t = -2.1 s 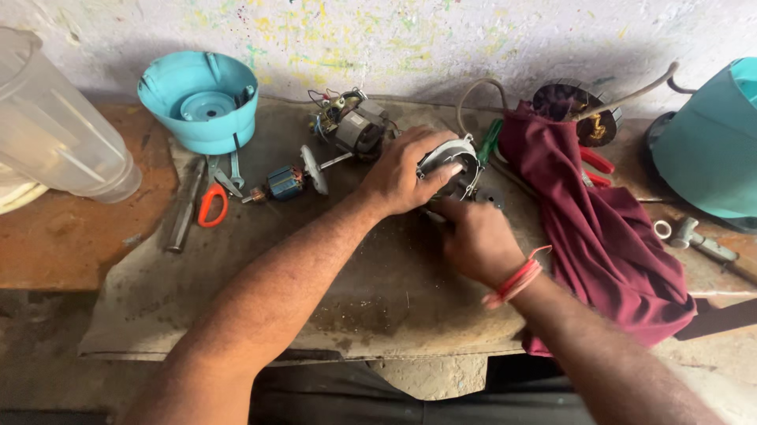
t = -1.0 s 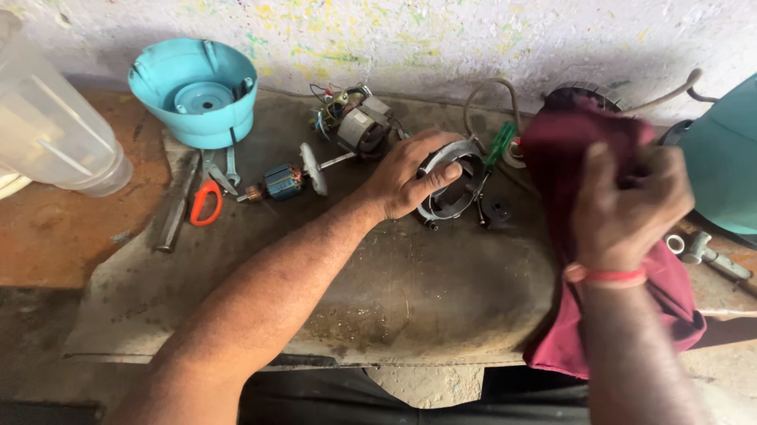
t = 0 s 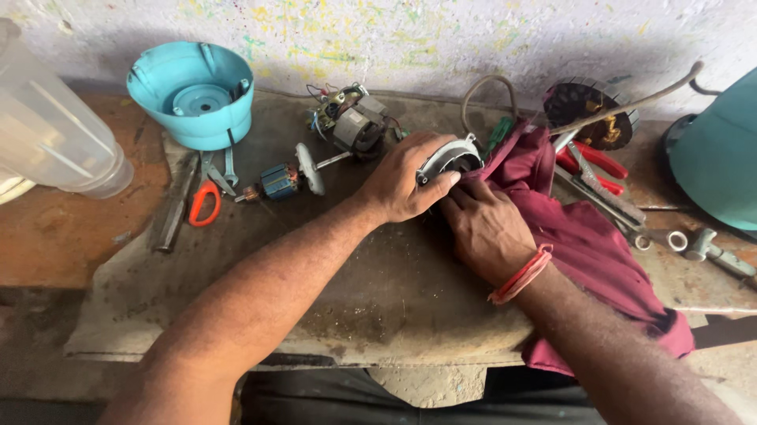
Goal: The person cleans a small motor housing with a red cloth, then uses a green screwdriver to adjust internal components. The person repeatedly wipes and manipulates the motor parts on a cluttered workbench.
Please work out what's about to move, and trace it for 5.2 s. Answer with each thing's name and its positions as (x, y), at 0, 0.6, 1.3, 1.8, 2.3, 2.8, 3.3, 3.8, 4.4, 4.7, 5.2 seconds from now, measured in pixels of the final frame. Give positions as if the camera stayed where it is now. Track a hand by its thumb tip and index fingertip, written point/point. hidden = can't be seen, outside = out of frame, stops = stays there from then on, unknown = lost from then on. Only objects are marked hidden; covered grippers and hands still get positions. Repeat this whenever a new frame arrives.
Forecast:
dark red cloth: (577, 246) (564, 254) (582, 241) (582, 247) (579, 246) (580, 252) (572, 247) (582, 254) (591, 255) (577, 252) (584, 255)
left hand: (454, 178)/(454, 139) (465, 190)/(463, 141) (457, 167)/(460, 136) (451, 165)/(454, 138) (452, 169)/(454, 139) (452, 161)/(453, 132) (454, 168)/(456, 137) (451, 164)/(455, 138) (452, 161)/(455, 135) stops
right hand: (458, 229)/(445, 203) (531, 189)/(535, 189) (450, 218)/(435, 202) (465, 227)/(451, 196) (465, 243)/(438, 202) (452, 240)/(434, 186) (452, 219)/(429, 183) (449, 225)/(431, 200) (471, 190)/(469, 175) (449, 216)/(428, 191) (455, 207)/(446, 190)

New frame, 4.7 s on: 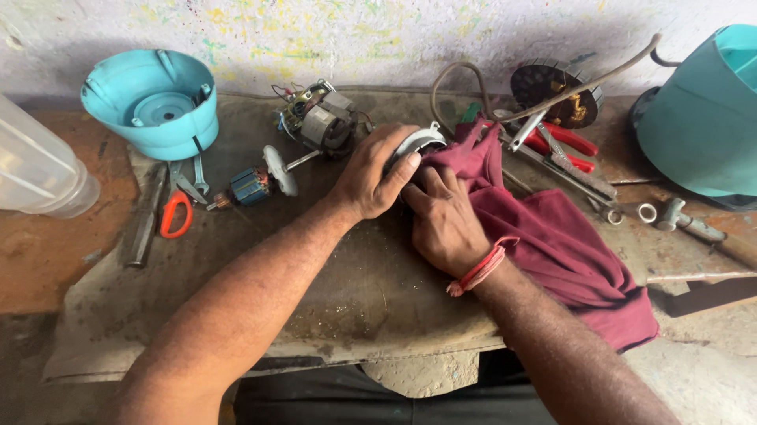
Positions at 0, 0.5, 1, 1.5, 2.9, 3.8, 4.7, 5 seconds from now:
right hand: (424, 212)/(401, 188) (429, 202)/(418, 186) (421, 184)/(412, 159) (424, 191)/(425, 165) (418, 209)/(413, 184) (429, 215)/(422, 198) (425, 202)/(413, 173) (439, 204)/(427, 179)

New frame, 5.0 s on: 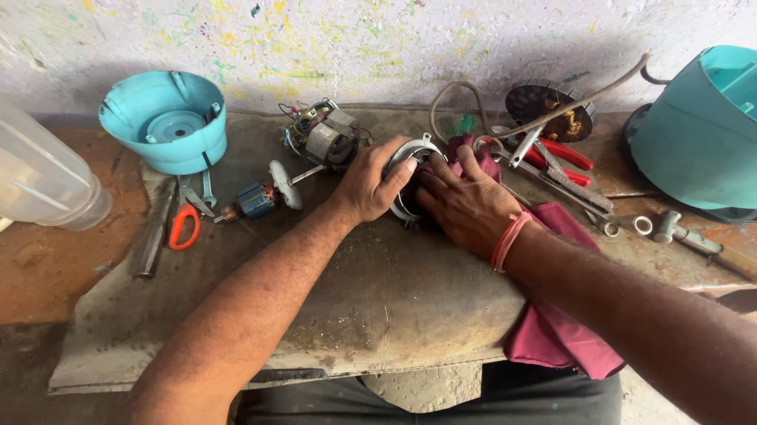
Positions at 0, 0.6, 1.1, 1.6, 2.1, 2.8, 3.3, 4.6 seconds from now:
silver metal motor housing: (415, 175) (416, 170) (424, 178) (425, 178) (431, 153) (414, 170) (413, 166) (420, 171)
dark red cloth: (550, 242) (551, 240) (526, 236) (533, 239) (540, 241) (511, 234) (534, 233) (551, 241)
left hand: (413, 163)/(418, 145) (415, 163)/(419, 141) (429, 181)/(414, 128) (433, 163)/(416, 120) (448, 192)/(411, 102) (428, 169)/(423, 154) (427, 167)/(425, 152) (431, 174)/(434, 152)
right hand: (437, 211)/(425, 187) (450, 200)/(426, 174) (475, 142)/(466, 129) (441, 168)/(450, 149) (454, 148)/(472, 142) (472, 139)/(484, 142) (432, 212)/(418, 191) (433, 211)/(415, 183)

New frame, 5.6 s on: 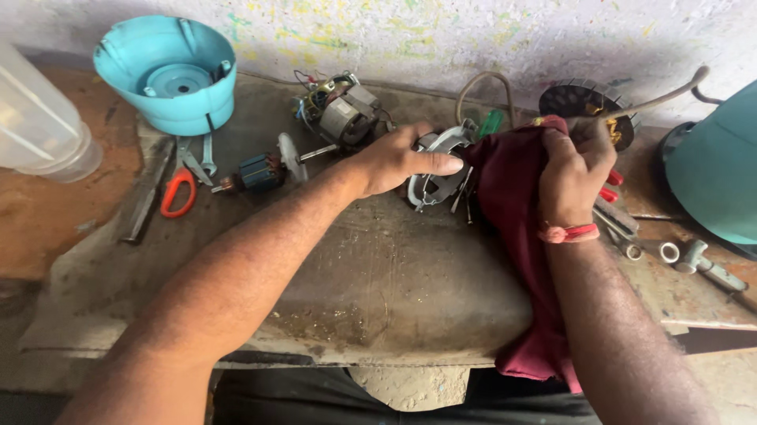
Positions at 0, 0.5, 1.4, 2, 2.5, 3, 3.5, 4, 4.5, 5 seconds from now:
dark red cloth: (530, 230) (565, 247) (537, 242) (568, 248) (521, 250) (569, 249) (565, 252) (541, 263) (529, 224) (524, 234)
left hand: (456, 166)/(452, 144) (456, 166)/(456, 144) (457, 164)/(455, 139) (455, 161)/(456, 144) (457, 155)/(454, 139) (456, 159)/(456, 142) (456, 159)/(457, 143) (452, 155)/(450, 136) (436, 199)/(447, 131) (440, 158)/(444, 147)
right hand: (555, 129)/(551, 129) (456, 208)/(455, 187) (544, 142)/(549, 137) (447, 213)/(438, 192) (535, 142)/(528, 140) (455, 208)/(442, 190) (473, 172)/(467, 160) (474, 187)/(471, 182) (572, 126)/(564, 135) (534, 137)/(526, 148)

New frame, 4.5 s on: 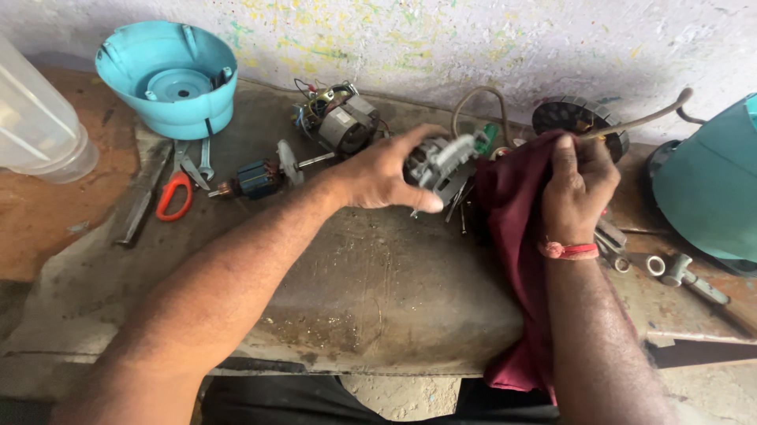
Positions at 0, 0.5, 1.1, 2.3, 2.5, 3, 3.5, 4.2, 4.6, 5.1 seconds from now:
dark red cloth: (520, 236) (516, 246) (559, 262) (556, 260) (552, 261) (552, 259) (552, 264) (562, 269) (558, 266) (563, 270)
left hand: (432, 210)/(443, 143) (436, 170)/(439, 159) (455, 160)/(459, 162) (453, 159)/(455, 165) (452, 165)/(446, 169) (449, 166)/(453, 163) (448, 153)/(443, 171) (445, 152)/(450, 154) (444, 151)/(434, 172) (445, 154)/(438, 168)
right hand: (562, 141)/(555, 150) (527, 152)/(519, 162) (435, 220)/(429, 201) (434, 215)/(435, 202) (424, 221)/(421, 202) (428, 221)/(415, 197) (429, 223)/(424, 203) (477, 182)/(472, 169) (437, 224)/(425, 204) (461, 219)/(435, 206)

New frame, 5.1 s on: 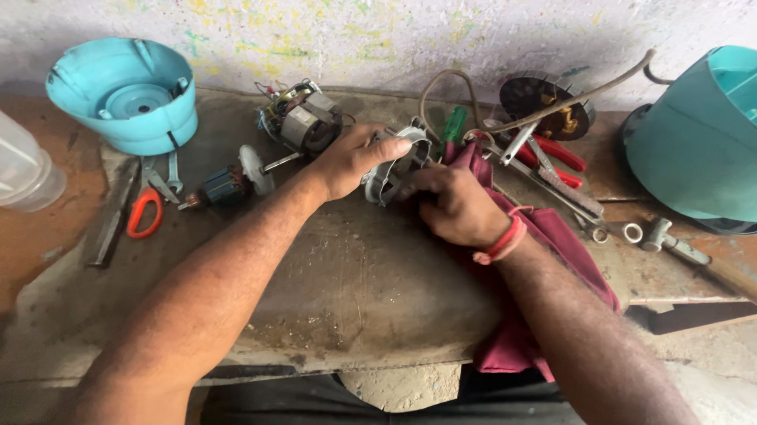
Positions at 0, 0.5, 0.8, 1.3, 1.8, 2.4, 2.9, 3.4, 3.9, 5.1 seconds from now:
dark red cloth: (535, 248) (529, 245) (527, 245) (494, 243) (502, 225) (531, 272) (529, 260) (535, 244) stops
left hand: (405, 144)/(404, 159) (405, 146)/(415, 148) (407, 146)/(412, 152) (401, 142)/(400, 96) (398, 207)/(399, 124) (401, 205)/(406, 127) (406, 174)/(402, 125) (414, 163)/(416, 140) (410, 165)/(413, 146) (413, 156)/(415, 148)
right hand: (432, 207)/(404, 197) (412, 198)/(396, 178) (409, 209)/(394, 193) (461, 155)/(468, 122) (524, 120)/(522, 124) (535, 258)/(538, 222) (543, 165)/(538, 167) (420, 216)/(400, 190) (413, 209)/(413, 204) (431, 195)/(415, 160)

